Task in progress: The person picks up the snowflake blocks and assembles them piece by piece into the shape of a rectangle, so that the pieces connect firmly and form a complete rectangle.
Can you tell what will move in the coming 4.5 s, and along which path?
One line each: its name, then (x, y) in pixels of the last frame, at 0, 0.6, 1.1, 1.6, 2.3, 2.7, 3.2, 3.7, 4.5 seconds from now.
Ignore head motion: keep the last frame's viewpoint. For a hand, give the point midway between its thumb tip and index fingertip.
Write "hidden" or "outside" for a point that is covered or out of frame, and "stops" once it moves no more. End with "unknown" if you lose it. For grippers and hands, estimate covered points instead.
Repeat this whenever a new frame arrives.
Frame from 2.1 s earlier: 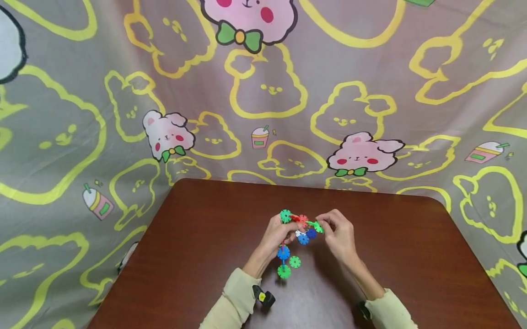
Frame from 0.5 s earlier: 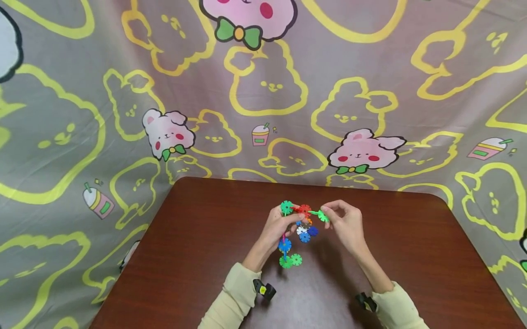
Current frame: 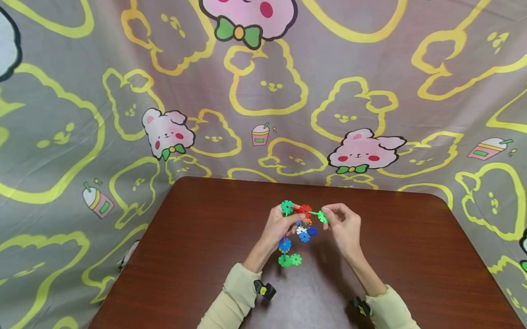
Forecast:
left hand: (305, 213) (308, 213) (306, 214) (307, 212) (305, 212) (299, 207) (296, 206) (299, 207) (291, 206)

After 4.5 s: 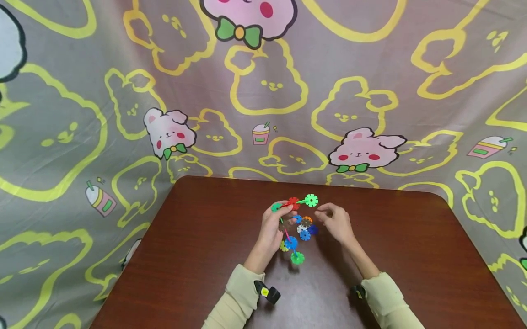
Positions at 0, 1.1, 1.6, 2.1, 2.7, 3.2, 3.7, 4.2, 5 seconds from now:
multicolored snowflake block assembly: (282, 220) (276, 220) (278, 223) (278, 237) (281, 242) (284, 243) (287, 242) stops
dark blue snowflake block: (313, 229) (303, 233) (308, 227) (310, 232) (309, 230) (303, 220) (301, 215) (298, 215) (302, 218)
left hand: (291, 205) (277, 203) (277, 206) (273, 208) (276, 213) (280, 212) (283, 210) (286, 211) (290, 216)
right hand: (317, 211) (299, 236) (306, 232) (309, 237) (310, 232) (304, 219) (301, 210) stops

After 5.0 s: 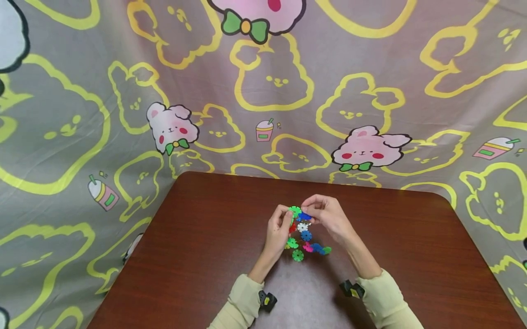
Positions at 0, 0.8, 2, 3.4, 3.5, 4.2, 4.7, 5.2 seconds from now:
dark blue snowflake block: (305, 216) (295, 211) (291, 211) (296, 211) (296, 211) (294, 209) (296, 210) (298, 212)
brown snowflake block: (306, 221) (306, 221) (312, 218) (310, 207) (310, 206) (306, 209) stops
right hand: (302, 209) (307, 204) (311, 217) (314, 209) (314, 208) (308, 214) stops

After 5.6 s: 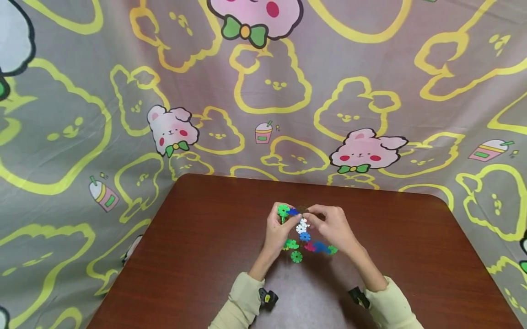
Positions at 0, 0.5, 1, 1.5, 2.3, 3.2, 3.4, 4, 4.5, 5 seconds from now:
white snowflake block: (305, 222) (305, 222) (305, 222) (305, 222) (307, 221) (318, 209) (320, 208) (320, 212) (319, 214) (316, 213)
right hand: (304, 216) (315, 210) (314, 218) (308, 222) (308, 223) (316, 207) (319, 205) (318, 208) (316, 208) (312, 208)

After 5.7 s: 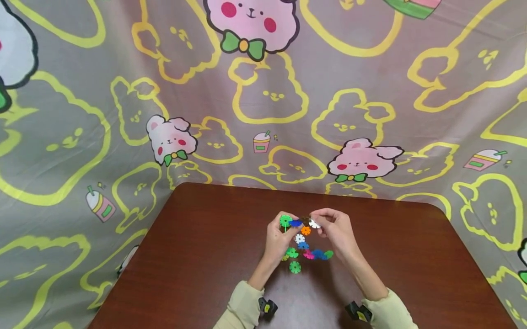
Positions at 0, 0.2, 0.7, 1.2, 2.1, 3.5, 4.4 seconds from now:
orange snowflake block: (306, 230) (306, 230) (306, 230) (306, 230) (305, 229) (320, 217) (317, 220)
left hand: (301, 223) (300, 223) (297, 221) (291, 218) stops
right hand: (312, 217) (310, 217) (308, 214) (317, 214) (307, 231) (319, 215) (316, 218)

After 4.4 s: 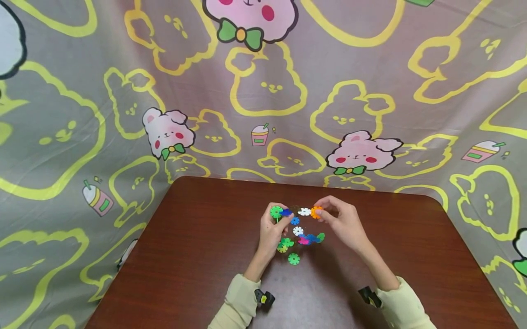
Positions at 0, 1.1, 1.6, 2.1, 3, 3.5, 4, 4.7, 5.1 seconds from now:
white snowflake block: (298, 231) (298, 231) (298, 231) (298, 231) (303, 224) (315, 211) (321, 206) stops
right hand: (315, 211) (314, 204) (318, 207) (304, 223) (305, 223) (317, 209) (323, 203) stops

